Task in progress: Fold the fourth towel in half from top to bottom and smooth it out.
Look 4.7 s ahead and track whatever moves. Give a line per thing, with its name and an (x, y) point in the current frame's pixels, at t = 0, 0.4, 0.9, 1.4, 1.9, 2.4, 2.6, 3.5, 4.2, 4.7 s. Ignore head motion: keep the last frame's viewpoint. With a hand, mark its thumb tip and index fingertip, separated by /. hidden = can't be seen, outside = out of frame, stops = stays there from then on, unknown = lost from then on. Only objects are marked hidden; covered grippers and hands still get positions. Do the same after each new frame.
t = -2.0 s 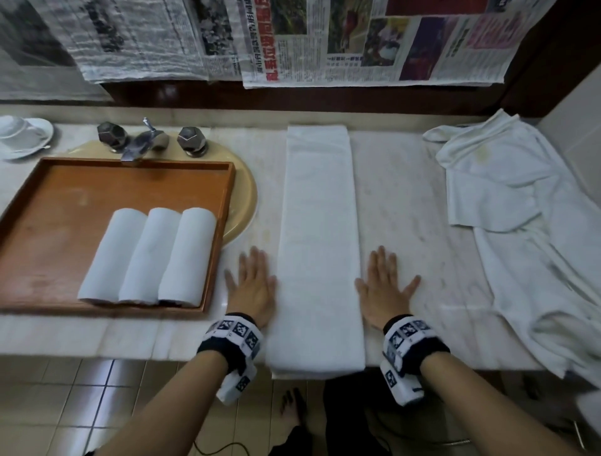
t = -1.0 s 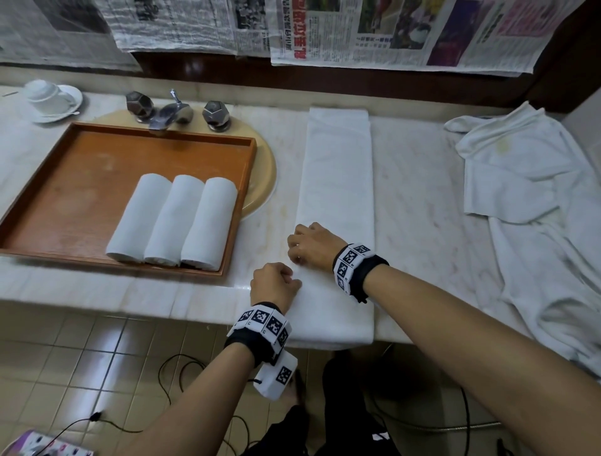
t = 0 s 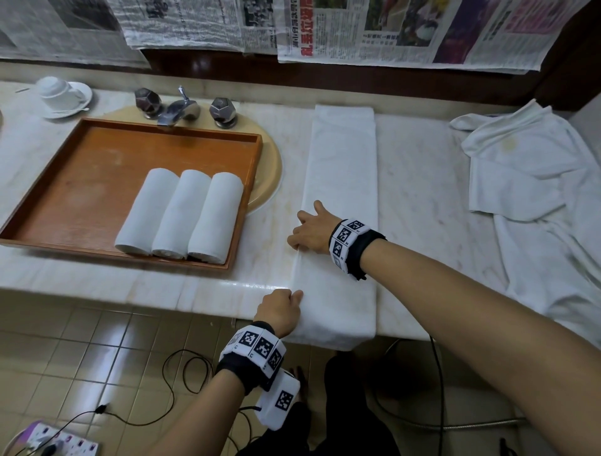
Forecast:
white hand towel: (342, 212) (341, 215) (339, 215) (339, 211) (329, 210) (340, 212) (341, 211) (341, 201) (335, 209) (335, 221)
left hand: (298, 288)/(292, 308) (294, 298)/(286, 312) (284, 301)/(281, 311) (288, 282)/(283, 287) (302, 251)/(284, 238) (340, 208)/(321, 193) (319, 190)/(295, 185) (340, 177)/(331, 163) (341, 175)/(337, 156) (313, 234)/(311, 211)
right hand: (307, 236)/(304, 244) (305, 237)/(299, 241) (302, 236)/(296, 240) (307, 221)/(296, 224) (324, 221)/(325, 199) (357, 220)/(354, 202) (358, 210)/(356, 191) (359, 194)/(366, 174) (347, 192)/(352, 170) (356, 243)/(367, 219)

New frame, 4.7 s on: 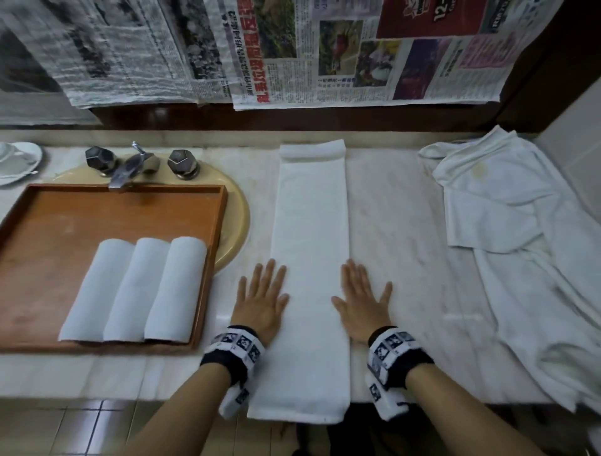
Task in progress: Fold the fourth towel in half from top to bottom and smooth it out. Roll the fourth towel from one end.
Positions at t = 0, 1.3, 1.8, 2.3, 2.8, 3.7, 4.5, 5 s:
white hand towel: (310, 273) (309, 264) (309, 268) (308, 277) (310, 279) (311, 260) (310, 275) (311, 272)
left hand: (287, 293)/(283, 265) (286, 310)/(280, 278) (277, 336)/(274, 304) (296, 343)/(290, 334) (282, 308)/(261, 284) (296, 323)/(293, 292) (298, 382)/(291, 367) (277, 367)/(281, 362)
right hand: (334, 297)/(343, 268) (335, 304)/(346, 275) (330, 338)/(341, 304) (327, 340)/(324, 319) (323, 331)/(330, 294) (323, 322)/(330, 289) (321, 386)/(324, 370) (349, 364)/(344, 359)

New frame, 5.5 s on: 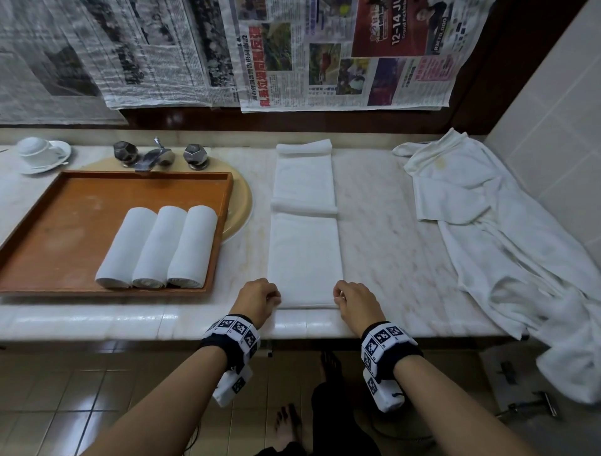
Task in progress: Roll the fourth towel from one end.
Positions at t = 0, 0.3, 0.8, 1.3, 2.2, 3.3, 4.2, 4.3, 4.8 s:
left hand: (277, 298)/(278, 300) (274, 299)/(283, 299) (279, 301)/(282, 298) (279, 292)/(282, 288) (290, 291)/(287, 283) (294, 283)/(293, 275) (285, 279)/(290, 278) (290, 283)/(291, 279) (282, 279)/(293, 270)
right hand: (341, 296)/(338, 298) (346, 325)/(336, 313) (334, 328)/(331, 317) (335, 289)/(333, 289) (331, 296)/(329, 293) (333, 304)/(326, 292) (321, 306)/(317, 294) (318, 308)/(316, 293) (318, 300)/(312, 282)

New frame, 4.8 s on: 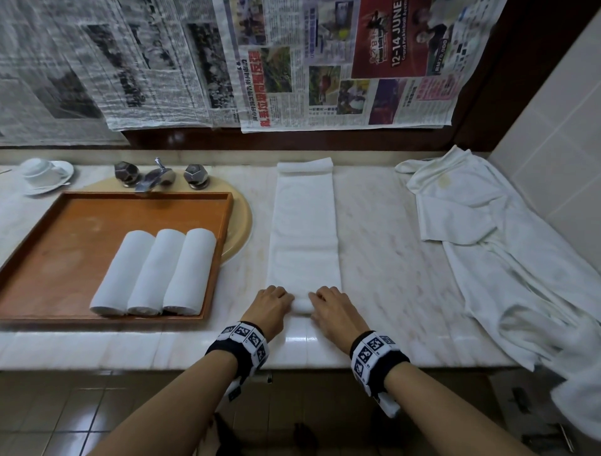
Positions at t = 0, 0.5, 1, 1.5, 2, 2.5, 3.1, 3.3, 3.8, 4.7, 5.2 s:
white hand towel: (304, 242) (306, 248) (306, 247) (306, 247) (306, 249) (305, 252) (305, 247) (307, 258) (307, 259) (307, 253) (305, 258)
left hand: (281, 305)/(293, 295) (289, 328)/(299, 319) (297, 333)/(301, 317) (290, 325)/(303, 314) (292, 316)/(306, 303) (292, 327)/(302, 317) (286, 330)/(304, 307) (288, 337)/(305, 315) (288, 336)/(302, 318) (294, 316)/(307, 299) (296, 321)/(306, 304)
right hand: (319, 328)/(313, 309) (315, 314)/(306, 303) (310, 320)/(307, 306) (322, 320)/(311, 310) (318, 348)/(312, 311) (331, 331)/(314, 312) (325, 322)/(309, 300) (322, 326)/(310, 302) (324, 325)/(312, 304) (329, 323)/(318, 303) (325, 319)/(315, 300)

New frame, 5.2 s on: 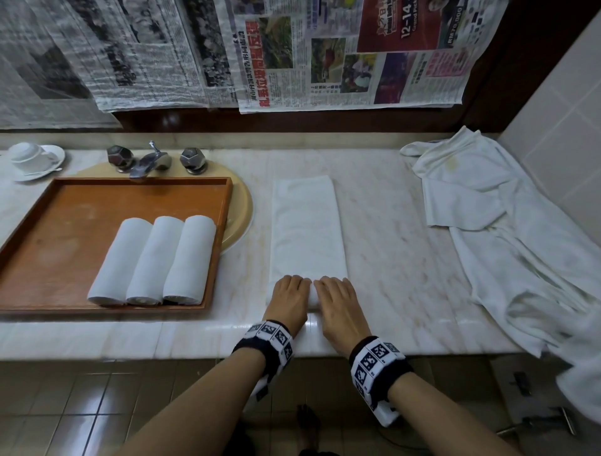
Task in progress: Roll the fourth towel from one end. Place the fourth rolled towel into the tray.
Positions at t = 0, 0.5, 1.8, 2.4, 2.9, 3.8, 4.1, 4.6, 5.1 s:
white hand towel: (308, 244) (304, 246) (304, 251) (306, 258) (307, 259) (307, 266) (305, 271) (306, 270) (306, 259)
left hand: (299, 309)/(309, 291) (294, 314)/(306, 289) (291, 298)/(305, 284) (295, 304)/(307, 287) (291, 316)/(308, 288) (296, 287)/(305, 266) (296, 303)/(305, 279) (296, 280)/(301, 256) (299, 285)/(296, 240)
right hand: (329, 307)/(318, 288) (328, 302)/(318, 284) (324, 312)/(315, 284) (320, 314)/(316, 285) (319, 285)/(311, 274) (332, 291)/(319, 276) (321, 279)/(311, 270) (326, 301)/(315, 260) (311, 277)/(312, 243)

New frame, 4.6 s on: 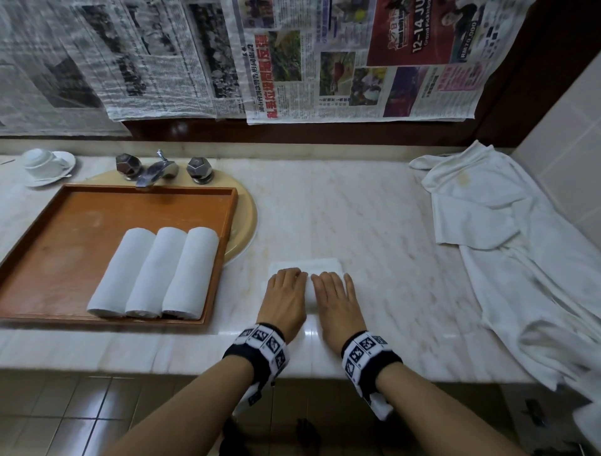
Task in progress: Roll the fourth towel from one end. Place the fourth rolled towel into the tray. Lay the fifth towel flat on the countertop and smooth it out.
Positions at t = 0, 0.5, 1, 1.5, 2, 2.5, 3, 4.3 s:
white hand towel: (309, 287) (309, 275) (300, 273) (111, 213) (95, 270) (103, 271) (89, 254) hidden
white towel with label: (543, 307) (543, 307) (543, 307) hidden hidden hidden hidden (600, 330)
left hand: (298, 297)/(304, 272) (301, 301)/(300, 255) (294, 293)/(292, 266) (137, 230)/(118, 222) (107, 263)/(90, 270) (103, 253)/(89, 265) (109, 239)/(101, 238) outside
right hand: (329, 319)/(319, 276) (314, 294)/(316, 258) (298, 293)/(306, 267) (189, 251)/(211, 228) (184, 264)/(214, 250) (184, 263)/(214, 250) (190, 247)/(194, 264) outside

